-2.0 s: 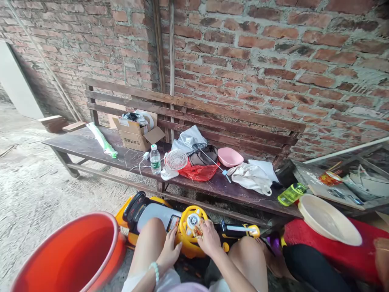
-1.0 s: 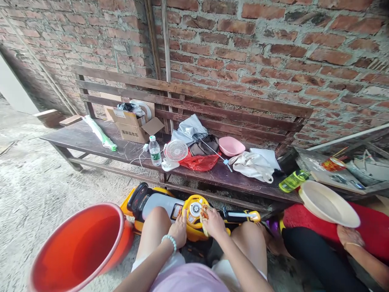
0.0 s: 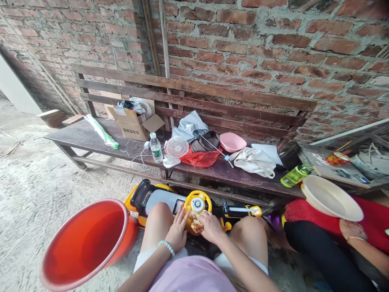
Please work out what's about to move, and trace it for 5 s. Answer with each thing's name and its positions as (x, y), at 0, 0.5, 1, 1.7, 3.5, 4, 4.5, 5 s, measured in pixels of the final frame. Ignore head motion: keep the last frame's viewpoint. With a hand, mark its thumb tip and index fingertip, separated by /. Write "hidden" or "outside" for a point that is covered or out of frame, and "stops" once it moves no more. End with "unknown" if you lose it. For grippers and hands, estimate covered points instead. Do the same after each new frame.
yellow and orange patterned cloth: (197, 225) (205, 199) (199, 223) (233, 209) (247, 204) (235, 212) (244, 215) (246, 215)
right hand: (202, 228)/(197, 222) (206, 204)/(206, 197) (198, 232)/(198, 221) (233, 209)/(232, 207) (248, 200)/(248, 198) (240, 220)/(235, 206) (246, 221)/(242, 209) (249, 221)/(245, 208)

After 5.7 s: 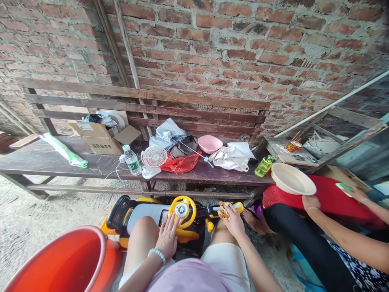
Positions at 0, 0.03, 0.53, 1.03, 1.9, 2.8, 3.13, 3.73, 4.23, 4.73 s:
yellow and orange patterned cloth: (224, 212) (225, 210) (214, 211) (232, 207) hidden hidden (233, 212) (217, 212) (219, 211) (204, 210)
right hand: (227, 218)/(223, 206) (228, 217)/(224, 205) (217, 219)/(212, 205) (234, 213)/(231, 203) unknown

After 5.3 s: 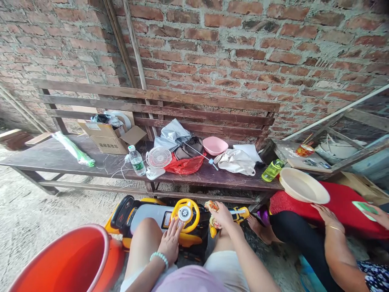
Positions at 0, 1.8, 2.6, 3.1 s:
yellow and orange patterned cloth: (213, 212) (242, 214) (224, 225) (238, 220)
right hand: (211, 209)/(211, 206) (245, 219)/(246, 212) (229, 229)/(223, 217) (241, 223)/(239, 215)

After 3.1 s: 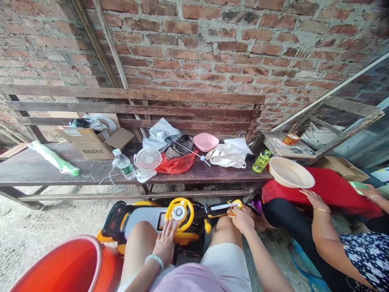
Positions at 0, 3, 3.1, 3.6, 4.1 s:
yellow and orange patterned cloth: (232, 213) (210, 220) (192, 216) (207, 217) (202, 219)
right hand: (235, 215)/(233, 207) (193, 216)/(194, 213) (197, 209)/(196, 207) (195, 223)/(192, 216) (194, 229)/(189, 223)

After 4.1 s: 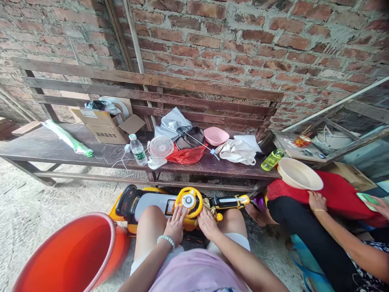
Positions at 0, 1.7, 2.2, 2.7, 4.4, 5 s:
yellow and orange patterned cloth: (210, 209) hidden (191, 232) (201, 228) (186, 228) (193, 232)

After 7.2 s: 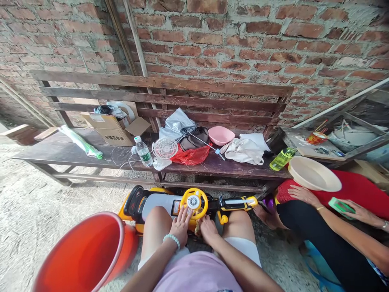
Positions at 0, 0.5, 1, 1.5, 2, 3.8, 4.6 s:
yellow and orange patterned cloth: (198, 228) (218, 209) (227, 203) (239, 200) (230, 209) (226, 201) (235, 204)
right hand: (202, 229)/(196, 220) (225, 215)/(215, 201) (234, 210)/(226, 196) (242, 206)/(236, 198) (230, 209)/(226, 201) (225, 198)/(227, 197) (231, 202)/(231, 199)

